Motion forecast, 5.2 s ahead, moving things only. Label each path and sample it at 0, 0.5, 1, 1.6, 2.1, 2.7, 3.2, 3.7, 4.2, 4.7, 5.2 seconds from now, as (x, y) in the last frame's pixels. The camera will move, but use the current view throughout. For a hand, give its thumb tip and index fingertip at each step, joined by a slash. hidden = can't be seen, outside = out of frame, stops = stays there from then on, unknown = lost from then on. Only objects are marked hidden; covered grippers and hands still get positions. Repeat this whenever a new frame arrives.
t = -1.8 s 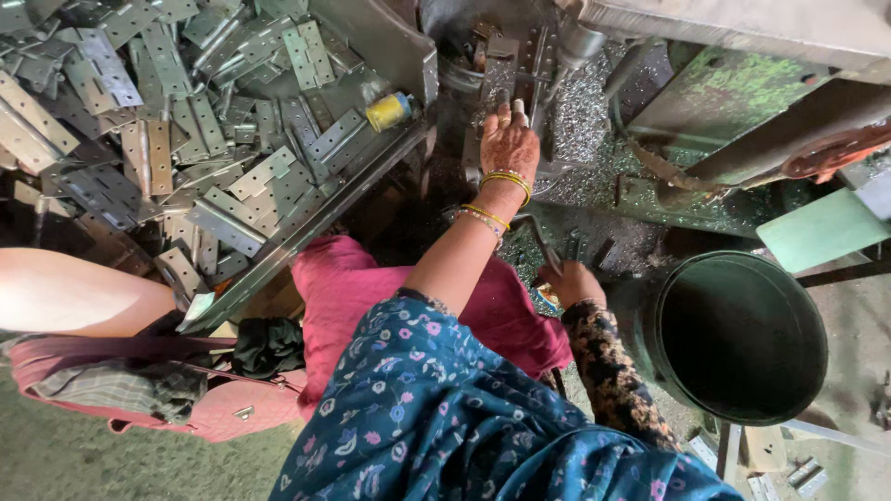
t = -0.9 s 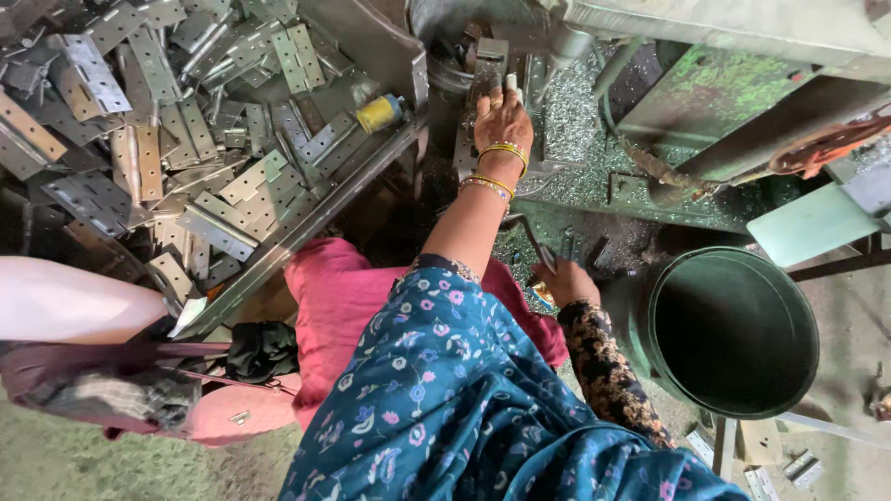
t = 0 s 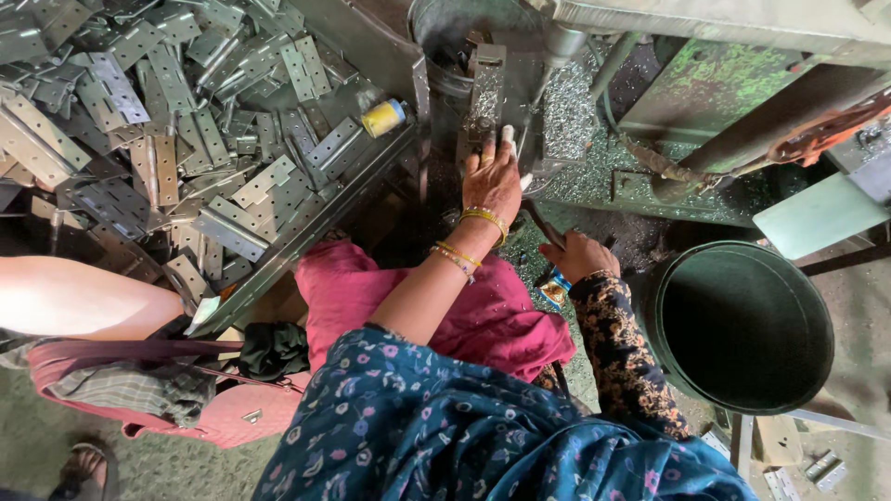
bent metal lever handle: (543, 225) (542, 244) (546, 229) (542, 247) (544, 244) (550, 245) (555, 234) (544, 231) (542, 251) (544, 242) (548, 239)
steel hinge: (517, 136) (521, 111) (521, 97) (519, 84) (522, 79) (525, 79) (525, 79) (525, 79) hidden hidden hidden
steel hinge: (334, 147) (334, 147) (334, 147) (334, 147) (334, 147) (334, 147) (309, 118) (520, 132) (522, 111) (525, 108) (522, 93)
left hand: (515, 175)/(507, 151) (528, 149)/(513, 118) (518, 143)/(513, 128) (515, 121)/(509, 96) (525, 106)/(514, 91) (510, 118)/(507, 98) (334, 132)/(336, 127) (528, 152)/(515, 143) (528, 148)/(521, 140) (525, 141)/(520, 126) (518, 134)/(514, 125)
right hand: (539, 245)/(566, 247) (541, 261)/(559, 264) (547, 256)/(564, 261) (537, 264)/(553, 267) (539, 266)/(561, 267) (542, 267)/(560, 270) (553, 254)/(574, 256) (542, 254)/(561, 255) (539, 270)/(554, 266) (544, 260)/(558, 268) (542, 260)/(562, 265)

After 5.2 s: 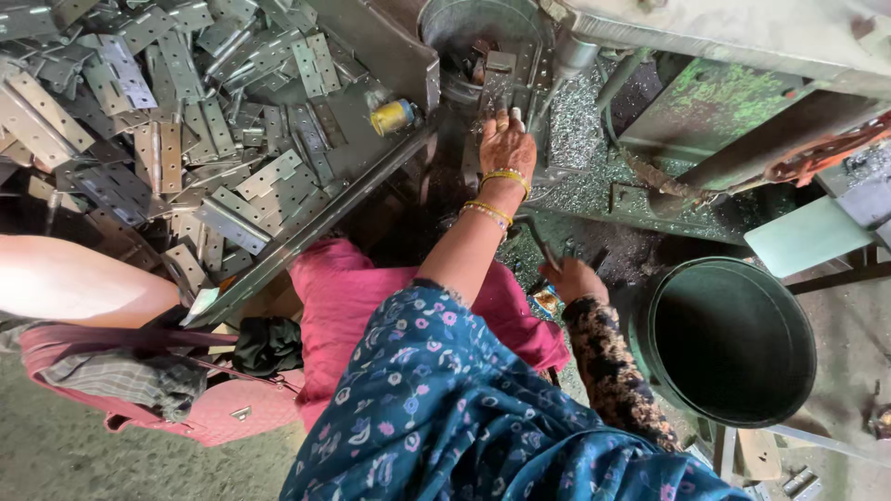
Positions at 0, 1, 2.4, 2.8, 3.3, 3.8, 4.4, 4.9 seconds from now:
steel hinge: (528, 103) (528, 92) (527, 125) (527, 125) (524, 109) (522, 100) (534, 93) (534, 93)
left hand: (520, 143)/(516, 135) (524, 125)/(518, 102) (535, 152)/(518, 135) (527, 158)/(515, 130) (527, 150)/(518, 131) (520, 134)/(514, 117) (502, 141)/(498, 124) (335, 118)/(324, 103)
right hand: (538, 268)/(556, 275) (533, 274)/(550, 281) (534, 266)/(550, 274) (537, 265)/(556, 272) (534, 269)/(550, 271) (530, 276)/(549, 276) (542, 270)/(566, 263) (553, 253)/(572, 242)

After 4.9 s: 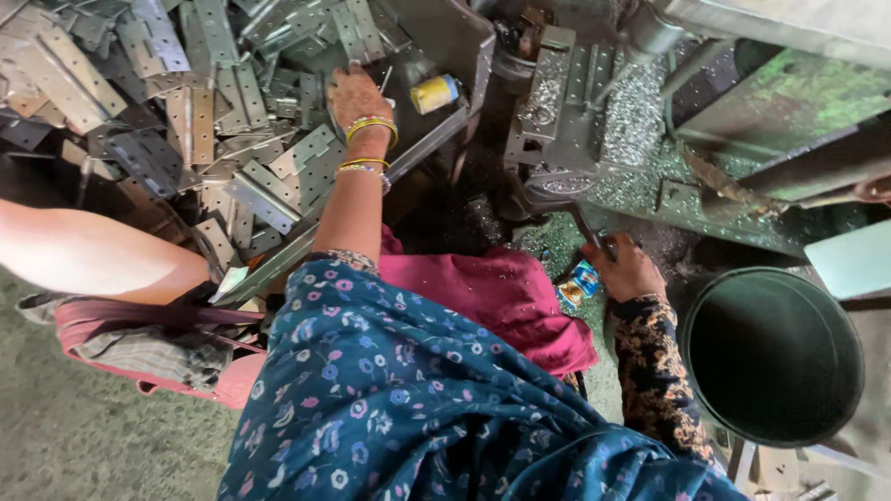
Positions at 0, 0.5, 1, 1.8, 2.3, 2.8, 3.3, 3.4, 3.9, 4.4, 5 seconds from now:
bent metal lever handle: (586, 228) (578, 225) (573, 228) (579, 227) (569, 248) (574, 221) (570, 218) (572, 214) (580, 229) (569, 246) (576, 236)
steel hinge: (356, 86) (552, 109) (573, 102) (581, 78) (583, 74) (571, 160) (568, 129) (570, 125) (577, 105) (575, 95) (576, 84)
left hand: (369, 87)/(358, 70) (543, 122)/(549, 101) (574, 144)/(559, 130) (569, 116)/(565, 104) (574, 106)/(568, 86) (561, 171)/(563, 158) (562, 159)/(557, 117) (567, 164)/(554, 133) (569, 131)/(562, 118) (563, 129)/(560, 118) (566, 117)/(560, 104)
right hand: (587, 247)/(608, 237) (576, 242)/(593, 238) (569, 253)/(589, 258) (573, 263)/(589, 266) (569, 263)/(585, 263) (580, 233)/(592, 232) (577, 231)/(593, 242) (580, 232)/(596, 240) (571, 261)/(588, 268) (562, 262)/(579, 265) (570, 257)/(588, 261)

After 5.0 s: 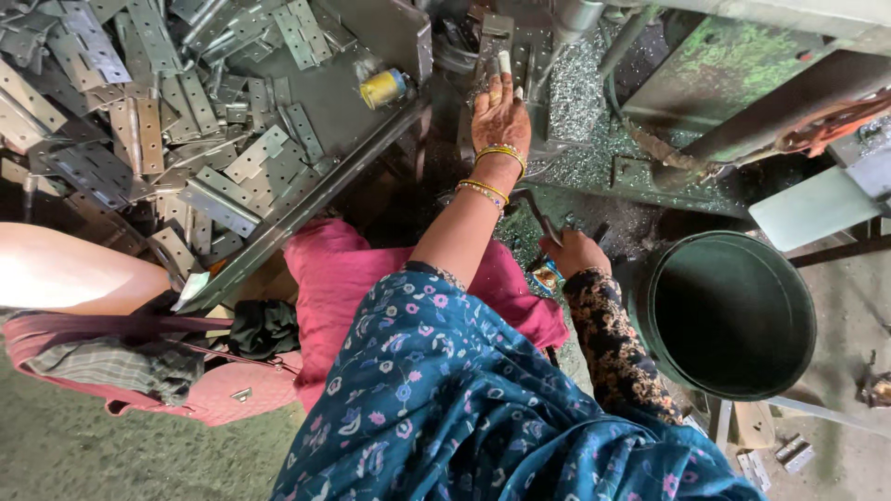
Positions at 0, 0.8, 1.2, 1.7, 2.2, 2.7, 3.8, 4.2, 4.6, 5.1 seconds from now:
steel hinge: (259, 157) (259, 157) (265, 160) (454, 41) (524, 124) (526, 85) (528, 71) (529, 64) (529, 64) (541, 83)
left hand: (520, 106)/(514, 94) (523, 84)/(520, 68) (301, 132)/(292, 124) (474, 84)/(474, 78) (519, 158)/(505, 146) (526, 123)/(517, 110) (516, 117)/(512, 104) (520, 106)/(515, 90) (523, 99)/(518, 81) (553, 114)/(548, 114)
right hand: (538, 242)/(557, 244) (538, 257)/(546, 259) (551, 244)/(574, 249) (540, 242)/(562, 246) (536, 235)/(556, 238) (532, 244)/(553, 247) (541, 249)/(558, 254) (539, 250)/(555, 255) (537, 250)/(553, 253) (541, 217)/(556, 220)

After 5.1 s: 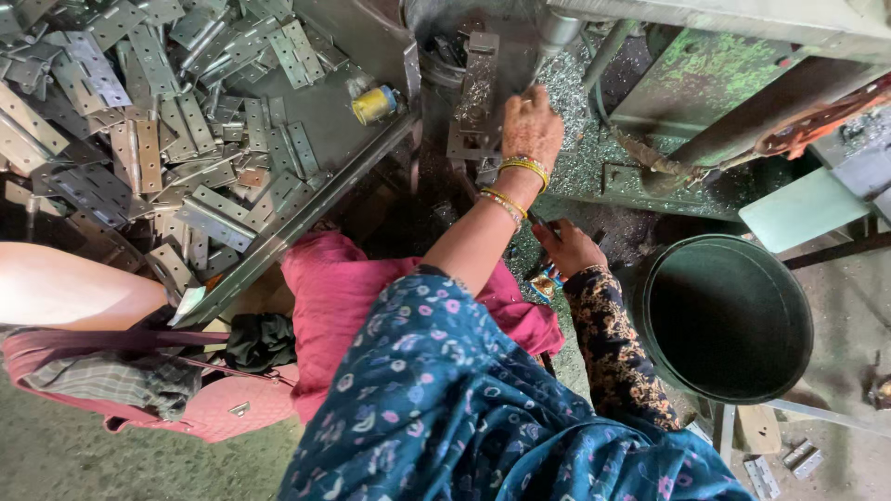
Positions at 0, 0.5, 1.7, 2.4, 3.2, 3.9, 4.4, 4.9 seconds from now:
bent metal lever handle: (540, 224) (537, 224) (541, 226) (562, 229) (543, 216) (538, 226) (540, 222) (533, 240)
steel hinge: (529, 95) (516, 111) (520, 79) (519, 78) (519, 78) hidden hidden hidden
steel hinge: (297, 54) (297, 54) (297, 54) (297, 54) (518, 135) (518, 103) (516, 84) (519, 75)
left hand: (543, 124)/(539, 125) (524, 140)/(509, 127) (510, 119)/(504, 107) (334, 97)/(312, 80) (525, 163)/(526, 144) (508, 139)/(504, 128) (513, 124)/(508, 117) (516, 102)/(508, 92)
right hand: (535, 226)/(551, 228) (540, 241)/(558, 252) (540, 252)/(555, 256) (595, 210)/(607, 206) (561, 210)/(574, 205) (540, 247)/(560, 256) (540, 247)/(562, 258) (533, 252)/(558, 253)

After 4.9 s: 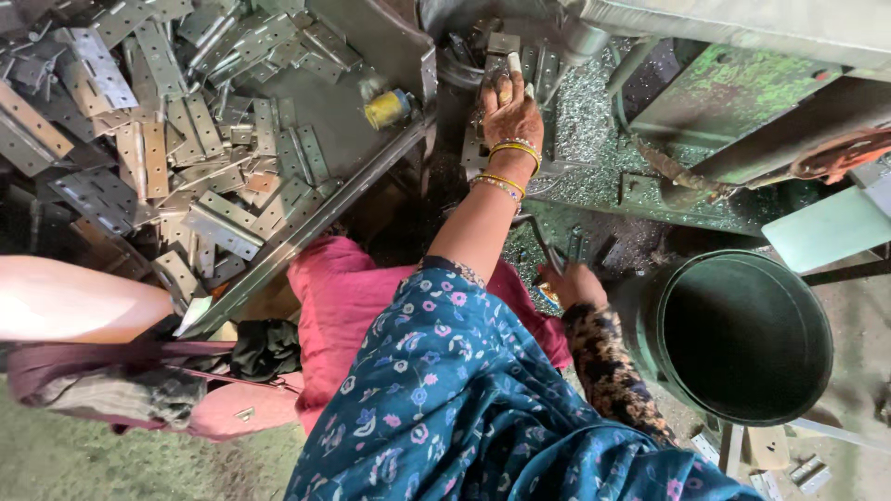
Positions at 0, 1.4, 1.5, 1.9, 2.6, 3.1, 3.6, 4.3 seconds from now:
bent metal lever handle: (544, 246) (547, 219) (548, 222) (545, 214) (548, 217) (544, 245) (549, 225) (545, 244)
steel hinge: (536, 77) (531, 104) (528, 100) (524, 114) (524, 133) (528, 116) (529, 101) (530, 88)
left hand: (532, 104)/(523, 94) (528, 177)/(511, 129) (520, 168)/(509, 126) (525, 156)/(510, 125) (527, 167)/(511, 127) (530, 145)/(519, 130) (525, 133)/(520, 126) (519, 129)/(517, 120)
right hand: (544, 258)/(569, 259) (545, 236)/(570, 224) (542, 237)/(565, 231) (539, 227)/(563, 224) (542, 232)/(565, 227) (543, 259)/(557, 268) (547, 253)/(567, 261) (541, 263)/(560, 270)

